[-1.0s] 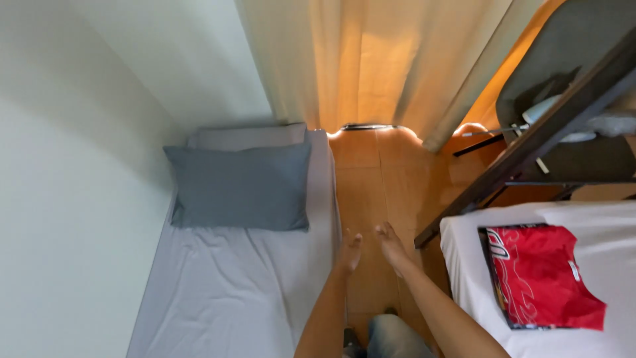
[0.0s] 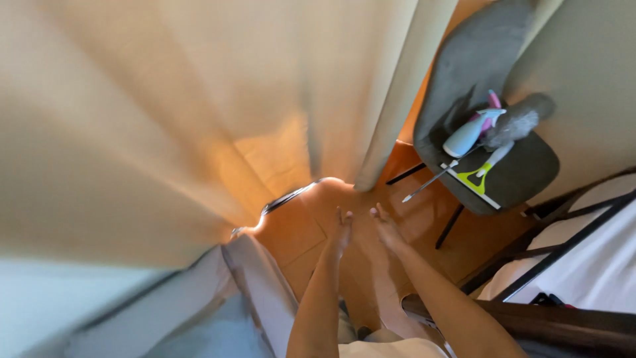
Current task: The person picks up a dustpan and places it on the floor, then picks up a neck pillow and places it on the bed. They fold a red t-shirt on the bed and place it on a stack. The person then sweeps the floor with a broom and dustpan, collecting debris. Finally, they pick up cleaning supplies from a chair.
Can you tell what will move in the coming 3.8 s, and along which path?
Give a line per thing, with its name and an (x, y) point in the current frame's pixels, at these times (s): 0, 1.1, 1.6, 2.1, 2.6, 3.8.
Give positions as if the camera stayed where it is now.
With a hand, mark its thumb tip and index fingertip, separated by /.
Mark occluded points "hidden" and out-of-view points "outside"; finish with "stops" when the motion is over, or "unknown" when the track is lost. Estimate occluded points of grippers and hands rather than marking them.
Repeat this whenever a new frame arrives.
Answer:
light blue spray bottle: (467, 136) (467, 136) (467, 136) (437, 120) (443, 108) (429, 108)
pink spray bottle: (491, 109) (491, 109) (491, 109) (491, 109) (455, 58) outside
left hand: (352, 213)/(341, 207) (382, 193)/(376, 180) (424, 148)/(413, 137) (427, 130)/(429, 138) (431, 126)/(411, 104) (451, 73)/(442, 57)
right hand: (374, 209)/(381, 204) (406, 179)/(417, 184) (422, 154)/(445, 147) (422, 146)/(447, 134) (432, 133)/(446, 131) (411, 131)/(432, 127)

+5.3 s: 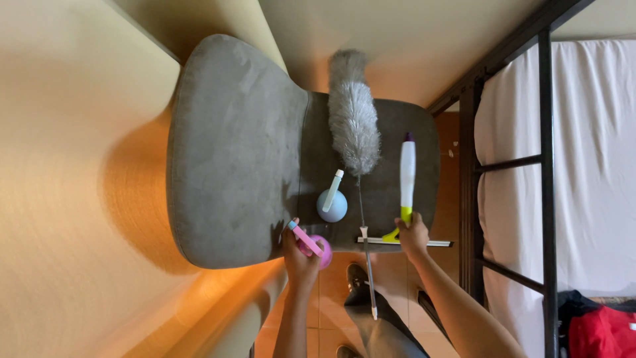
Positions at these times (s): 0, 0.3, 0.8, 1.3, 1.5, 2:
pink spray bottle: (313, 248) (314, 244) (320, 236) (321, 247) stops
green and white squeegee: (406, 203) (407, 196) (413, 188) (418, 189) (421, 182) (415, 179)
right hand: (396, 218)/(407, 216) (399, 216)/(408, 210) (407, 203)/(420, 194) (416, 198)/(425, 187) (414, 196)/(419, 191) (407, 178)/(407, 175)

